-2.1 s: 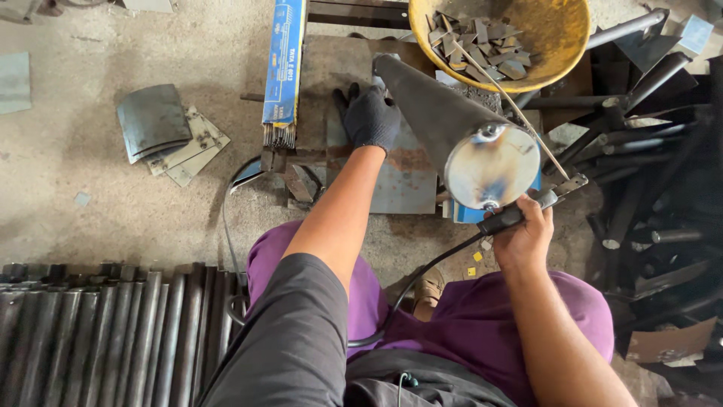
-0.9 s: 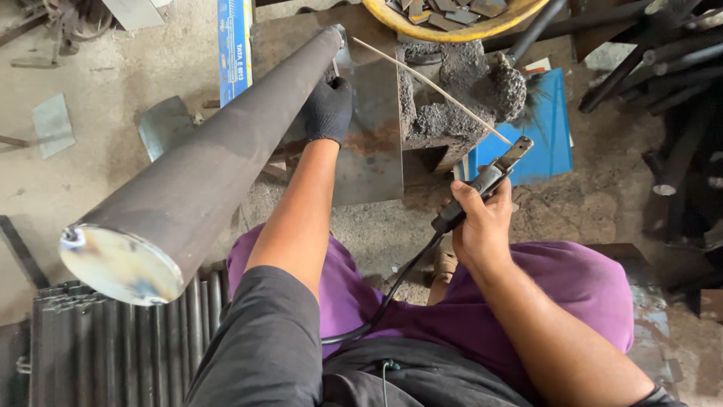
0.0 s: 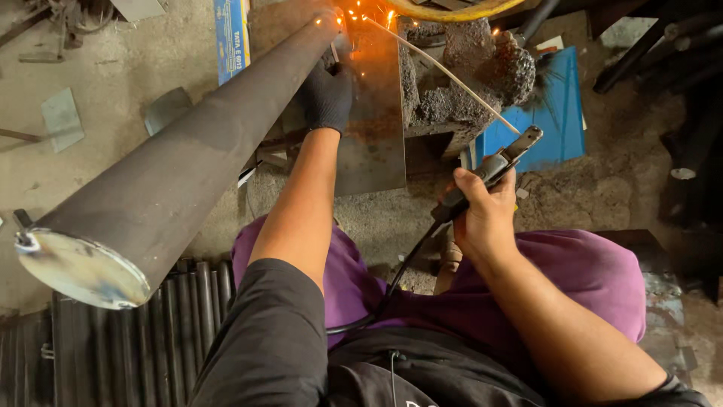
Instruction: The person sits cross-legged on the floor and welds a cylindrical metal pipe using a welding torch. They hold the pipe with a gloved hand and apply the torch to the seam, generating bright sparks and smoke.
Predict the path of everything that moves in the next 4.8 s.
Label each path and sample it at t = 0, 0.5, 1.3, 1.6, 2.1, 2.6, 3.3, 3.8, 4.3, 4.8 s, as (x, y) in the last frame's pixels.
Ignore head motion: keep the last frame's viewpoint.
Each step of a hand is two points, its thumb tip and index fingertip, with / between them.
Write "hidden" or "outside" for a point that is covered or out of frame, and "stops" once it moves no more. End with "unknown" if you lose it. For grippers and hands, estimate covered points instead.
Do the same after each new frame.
capped steel pipe: (198, 158) (192, 162) (190, 164) (191, 165) (200, 165) (249, 144) (243, 145) (243, 146) (265, 132) (326, 96)
welding electrode holder with rod: (488, 173) (477, 178) (472, 179) (473, 178) (478, 175) (471, 177) (472, 180) (485, 176) (494, 166) (500, 172)
left hand: (340, 62)/(328, 48) (339, 66)/(326, 49) (338, 69)/(324, 50) (340, 69)/(326, 52) (341, 67)/(331, 60) (345, 67)/(338, 63) (345, 69)/(339, 60) (345, 66)/(330, 50) (347, 63)/(333, 54) (319, 64)/(306, 51)
right hand: (461, 173)/(484, 164) (449, 181)/(472, 172) (443, 183)/(465, 170) (438, 185)/(468, 166) (432, 190)/(470, 170) (435, 192)/(467, 163) (440, 193)/(468, 168) (453, 178)/(482, 160) (468, 169)/(493, 152) (480, 169)/(500, 151)

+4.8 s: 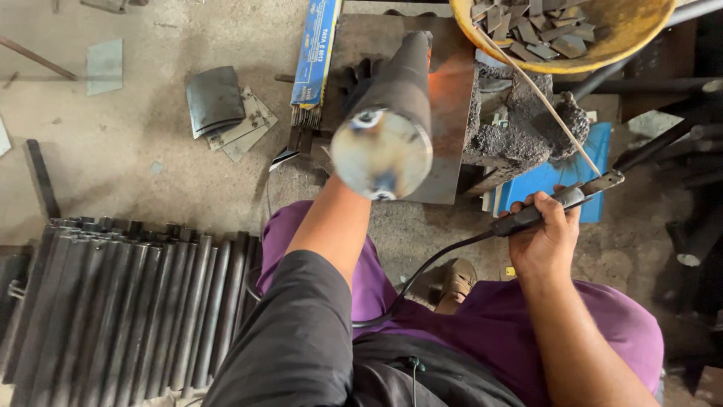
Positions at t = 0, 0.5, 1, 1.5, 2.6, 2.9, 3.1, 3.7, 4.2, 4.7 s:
capped steel pipe: (393, 107) (465, 99) (461, 91) (412, 89) (347, 73) (345, 66) (349, 70) (342, 67) (346, 68) (359, 80)
welding electrode holder with rod: (557, 205) (555, 204) (553, 205) (566, 199) (556, 159) (548, 155) (545, 155) (539, 166) (556, 174) (540, 197)
left hand: (397, 78)/(388, 65) (415, 89)/(381, 64) (418, 88)/(379, 62) (409, 95)/(388, 71) (416, 77)/(396, 44) (417, 76)/(413, 56) (422, 75)/(404, 47) (418, 65)/(403, 49) (415, 67)/(402, 37) (420, 79)/(408, 55)
right hand: (541, 198)/(558, 188) (537, 198)/(555, 186) (534, 198)/(551, 189) (540, 192)/(569, 179) (505, 183)/(577, 136) (495, 183)/(568, 135) (493, 183)/(569, 138) (491, 193)/(559, 151) (523, 180)/(541, 167) (539, 180)/(536, 180)

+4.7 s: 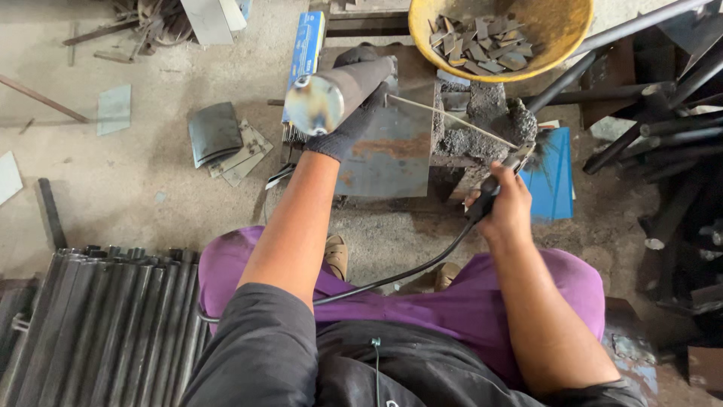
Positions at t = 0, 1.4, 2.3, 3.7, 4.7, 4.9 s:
welding electrode holder with rod: (499, 181) (475, 166) (483, 168) (482, 167) (474, 169) (474, 168)
left hand: (389, 87)/(378, 70) (385, 90)/(379, 74) (379, 97)/(370, 83) (378, 94)/(367, 79) (379, 92)/(366, 81) (380, 89)/(369, 76)
right hand: (495, 165)/(496, 168) (439, 190)/(472, 159) (449, 186)/(482, 156) (446, 187)/(475, 160) (441, 190)/(479, 154) (440, 191)/(473, 157)

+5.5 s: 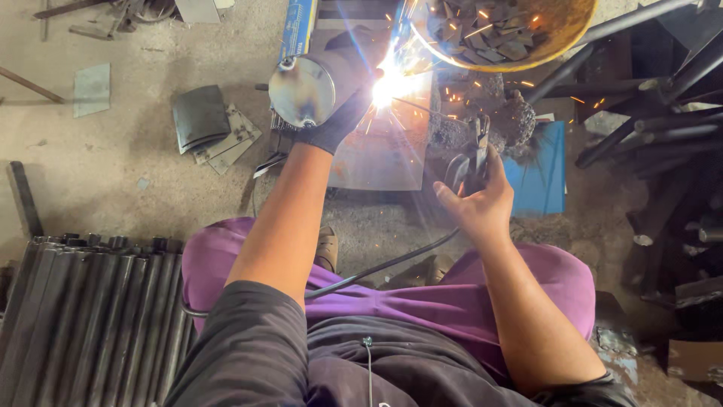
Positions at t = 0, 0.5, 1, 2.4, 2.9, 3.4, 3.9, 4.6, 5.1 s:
capped steel pipe: (328, 77) (322, 74) (324, 78) (324, 73) (326, 69) (363, 68) (272, 57) (174, 82) (174, 82)
welding electrode holder with rod: (472, 159) (471, 156) (463, 157) (466, 156) (486, 150) (513, 144) (439, 170) (371, 174) (371, 168)
rust-streaked steel plate: (380, 133) (380, 133) (380, 133) (380, 133) (380, 133) (380, 133) (356, 128) (278, 127) (278, 127)
left hand: (379, 75)/(368, 68) (380, 74)/(368, 46) (379, 71)/(368, 56) (373, 65)/(362, 60) (381, 67)/(368, 49) (358, 97)/(341, 74) (369, 177)/(364, 187) (399, 181)/(401, 177) (397, 181)/(400, 178)
right hand: (440, 185)/(474, 151) (434, 181)/(482, 140) (428, 181)/(477, 140) (434, 183)/(463, 147) (449, 170)/(495, 132) (507, 149)/(519, 124) (434, 184)/(448, 149) (380, 186)/(376, 162) (378, 184)/(376, 164)

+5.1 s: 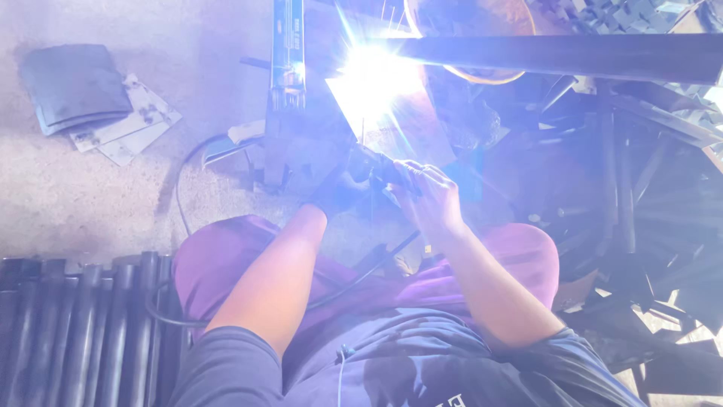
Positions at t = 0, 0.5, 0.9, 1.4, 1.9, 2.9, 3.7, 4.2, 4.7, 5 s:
welding electrode holder with rod: (386, 170) (388, 170) (386, 171) (395, 165) (394, 166) (423, 153) (419, 160) (409, 169) (390, 176) (388, 172)
left hand: (381, 184)/(378, 181) (379, 188)/(376, 180) (368, 197)/(379, 185) (370, 194)/(370, 189) (368, 195)/(367, 190) (363, 198)/(361, 194) (360, 199)/(359, 194) (359, 199)/(359, 196) (357, 205)/(356, 204) (358, 208)/(358, 205)
right hand: (392, 187)/(395, 166) (394, 186)/(397, 161) (392, 186)/(398, 162) (399, 181)/(406, 156) (397, 183)/(406, 157) (418, 168)/(431, 143) (418, 176)/(430, 152) (410, 182)/(419, 161) (401, 190)/(403, 169) (397, 186)/(400, 165)

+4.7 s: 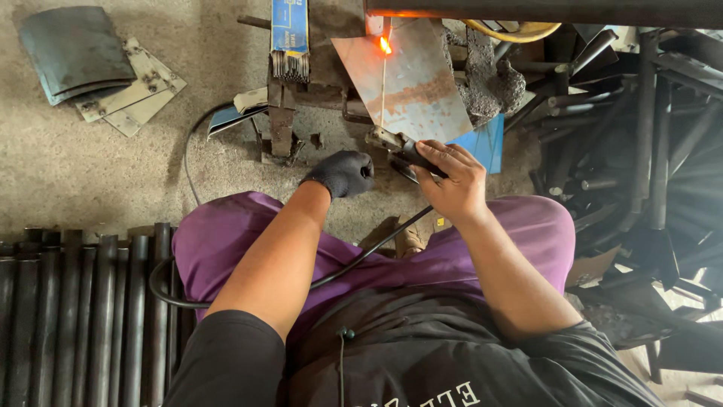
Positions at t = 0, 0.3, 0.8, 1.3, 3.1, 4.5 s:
capped steel pipe: (542, 10) (542, 10) (542, 10) (542, 10) outside (196, 32)
welding electrode holder with rod: (404, 151) (403, 147) (401, 144) (402, 142) (598, 144) (473, 118)
rust-streaked steel plate: (401, 88) (401, 88) (401, 88) (401, 88) (477, 9) (394, 17)
left hand: (367, 180)/(367, 178) (368, 183)/(368, 180) (368, 183)/(366, 180) (363, 182)/(366, 178) outside (171, 4)/(159, 7)
right hand: (416, 167)/(420, 144) (411, 162)/(416, 140) (409, 160)/(412, 137) (410, 159)/(414, 135) (593, 159)/(588, 141) (434, 153)/(495, 107)

